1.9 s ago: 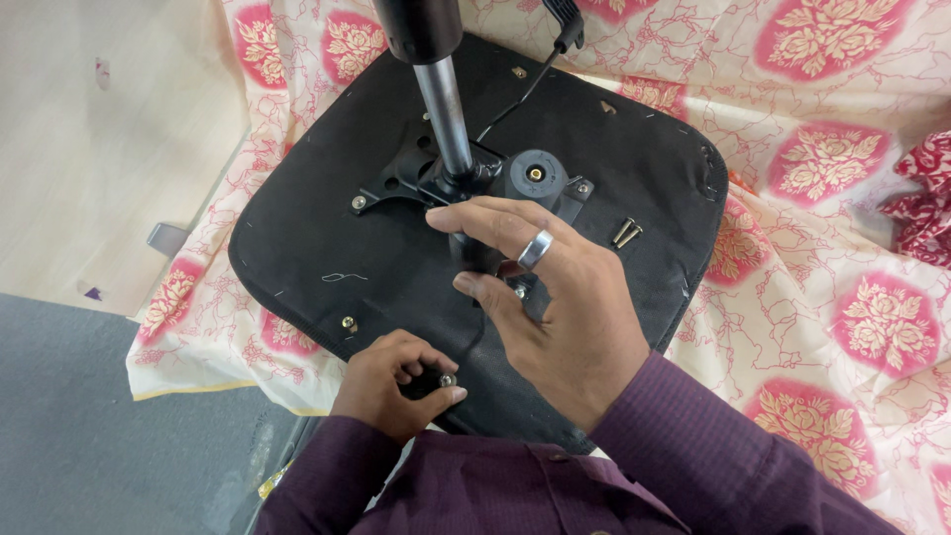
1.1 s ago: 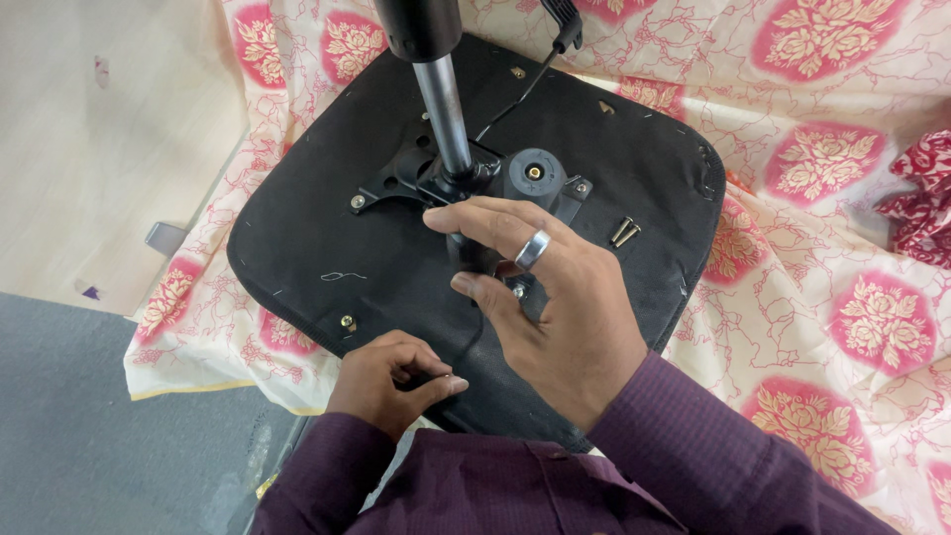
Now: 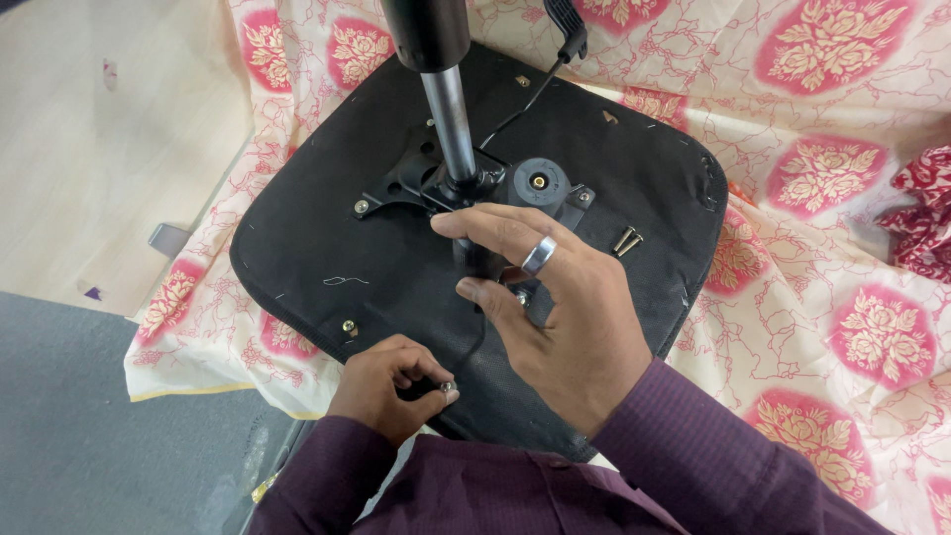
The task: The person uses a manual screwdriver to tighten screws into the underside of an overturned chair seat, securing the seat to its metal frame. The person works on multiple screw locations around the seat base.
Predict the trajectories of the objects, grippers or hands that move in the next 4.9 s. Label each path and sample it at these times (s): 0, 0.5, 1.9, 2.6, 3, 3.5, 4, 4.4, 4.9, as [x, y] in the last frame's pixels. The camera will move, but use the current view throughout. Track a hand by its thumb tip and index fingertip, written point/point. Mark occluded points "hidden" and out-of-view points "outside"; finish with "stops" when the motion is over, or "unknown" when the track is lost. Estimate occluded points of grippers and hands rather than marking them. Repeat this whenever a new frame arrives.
black-handled screwdriver: [480, 265] [481, 264] [484, 262] [488, 259] [488, 257] [491, 256] [495, 254] stops
right hand: [466, 290]/[442, 217] [467, 287]/[442, 218] [473, 285]/[450, 214] [482, 286]/[462, 211] [481, 279]/[459, 205] [486, 279]/[464, 205] [491, 276]/[467, 201] [491, 276]/[471, 198] [500, 275]/[475, 195]

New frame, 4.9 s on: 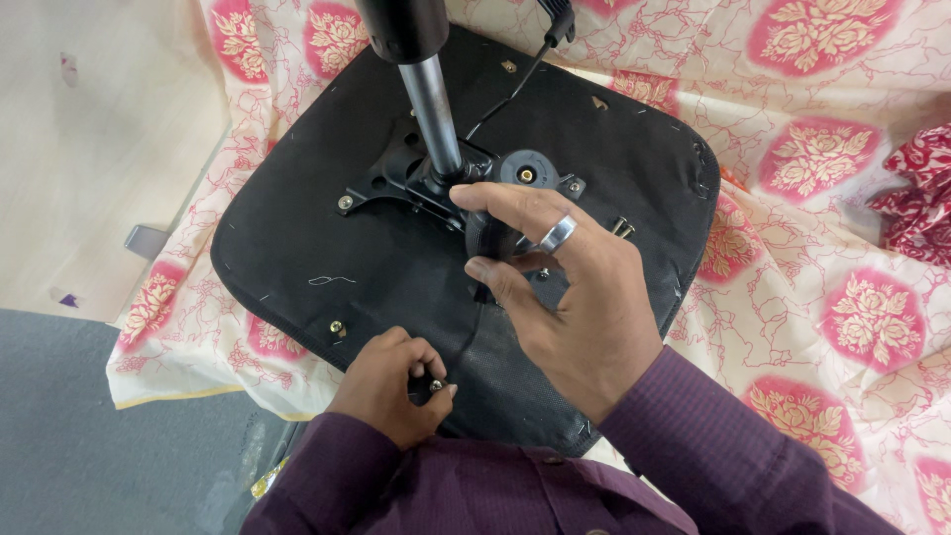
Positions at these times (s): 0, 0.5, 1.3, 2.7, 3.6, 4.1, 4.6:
left hand: [450, 396]/[435, 380] [446, 401]/[428, 384] [441, 397]/[432, 380] [449, 401]/[432, 393] [437, 383]/[444, 382] [433, 382]/[444, 370] [448, 387]/[437, 374]
right hand: [490, 272]/[460, 189] [484, 267]/[466, 184] [481, 266]/[467, 181] [476, 262]/[470, 181] [472, 273]/[463, 189] stops

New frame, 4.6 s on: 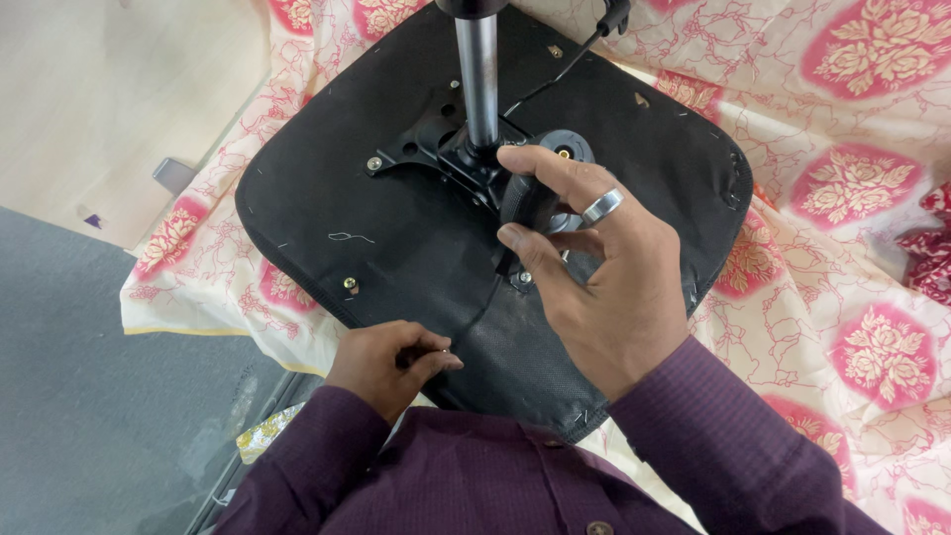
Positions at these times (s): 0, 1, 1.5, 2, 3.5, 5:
black-handled screwdriver: [522, 217] [522, 218] [522, 216] [526, 213] [530, 215] [482, 273]
right hand: [503, 239]/[507, 156] [503, 242]/[504, 157] [503, 239]/[507, 155] [508, 234]/[513, 151] [511, 236]/[515, 153] [478, 292]/[470, 207]

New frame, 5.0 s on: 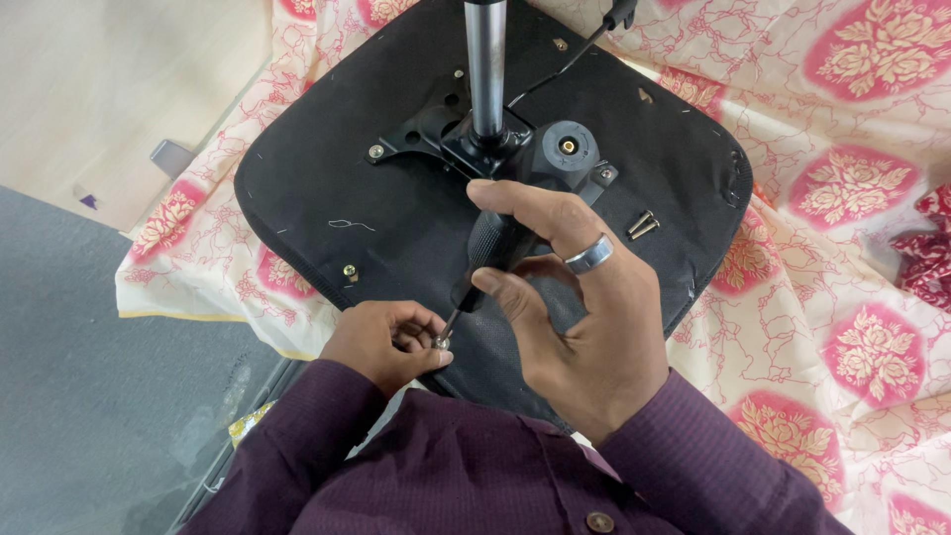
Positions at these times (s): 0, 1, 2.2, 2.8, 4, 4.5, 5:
black-handled screwdriver: [489, 259] [466, 257] [457, 265] [446, 274] [517, 223] stops
right hand: [484, 278]/[480, 190] [463, 282]/[445, 183] [420, 284]/[420, 206] [425, 299]/[408, 214] [506, 237]/[497, 154] stops

